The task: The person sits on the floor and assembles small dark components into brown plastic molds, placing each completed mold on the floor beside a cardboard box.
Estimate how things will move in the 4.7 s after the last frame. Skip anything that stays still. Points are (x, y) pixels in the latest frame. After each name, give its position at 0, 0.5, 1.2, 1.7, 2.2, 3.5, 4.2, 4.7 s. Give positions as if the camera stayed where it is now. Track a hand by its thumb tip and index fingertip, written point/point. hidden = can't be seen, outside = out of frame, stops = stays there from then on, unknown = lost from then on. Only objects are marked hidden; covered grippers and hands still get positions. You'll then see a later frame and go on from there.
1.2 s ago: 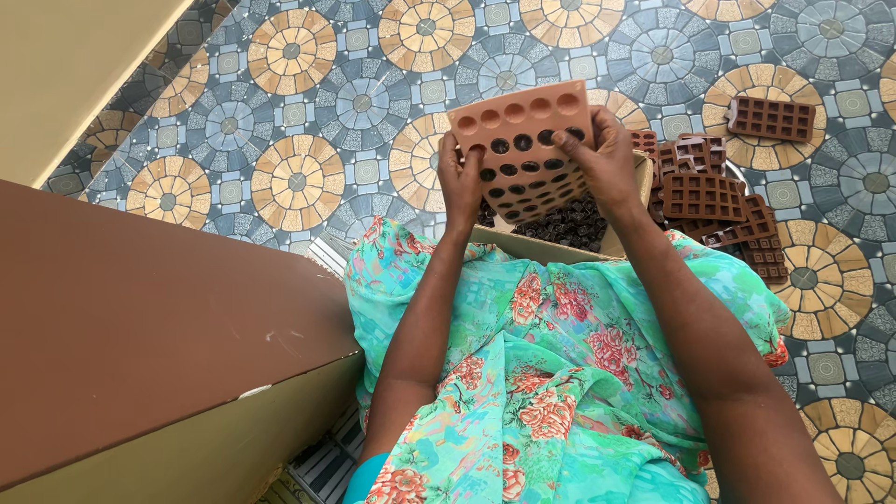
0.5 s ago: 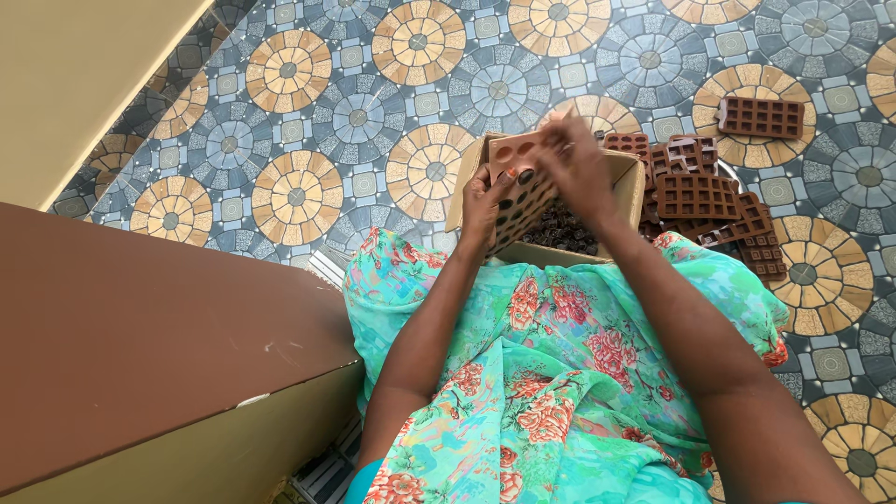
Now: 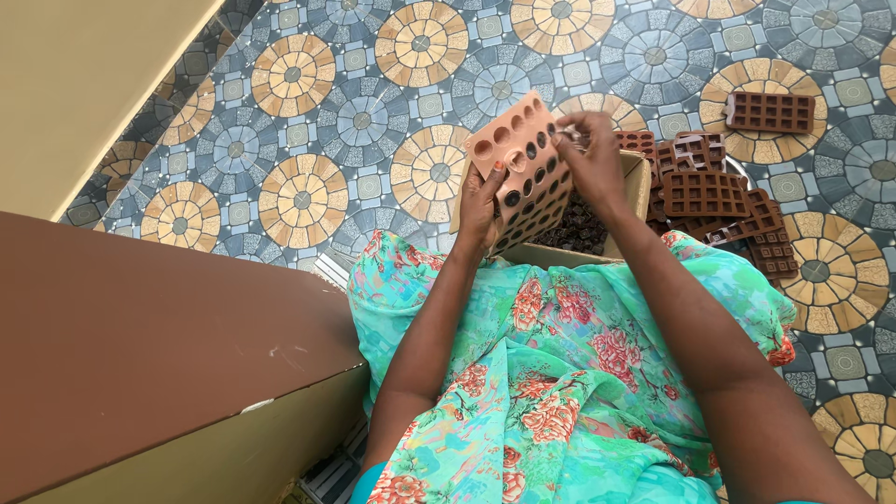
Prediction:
light brown silicone mold with round cavities: (521, 168) (529, 155) (511, 156) (512, 168) (515, 175) (514, 159) (512, 197) (517, 198)
left hand: (498, 166)/(498, 146) (514, 171)/(510, 156) (502, 164)/(504, 159) (501, 165)/(500, 152) (500, 167)/(502, 157) (489, 152)/(474, 136) (520, 168)/(514, 172) (505, 164)/(504, 151)
right hand: (554, 141)/(561, 127) (561, 135)/(569, 124) (515, 176)/(530, 145) (554, 139)/(560, 125) (552, 144)/(547, 136) (562, 140)/(561, 133) (535, 167)/(543, 138) (539, 157)/(535, 146)

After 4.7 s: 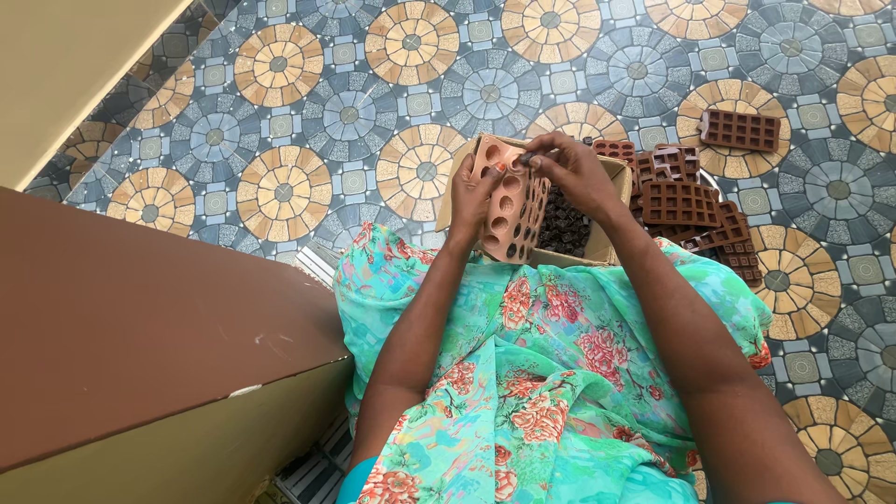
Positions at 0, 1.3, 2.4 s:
light brown silicone mold with round cavities: (510, 200) (553, 152) (530, 181)
left hand: (500, 165)/(499, 153) (508, 158)/(511, 142) (526, 179)/(519, 169)
right hand: (533, 161)/(530, 149) (630, 122)/(603, 118) (527, 177)/(541, 152)

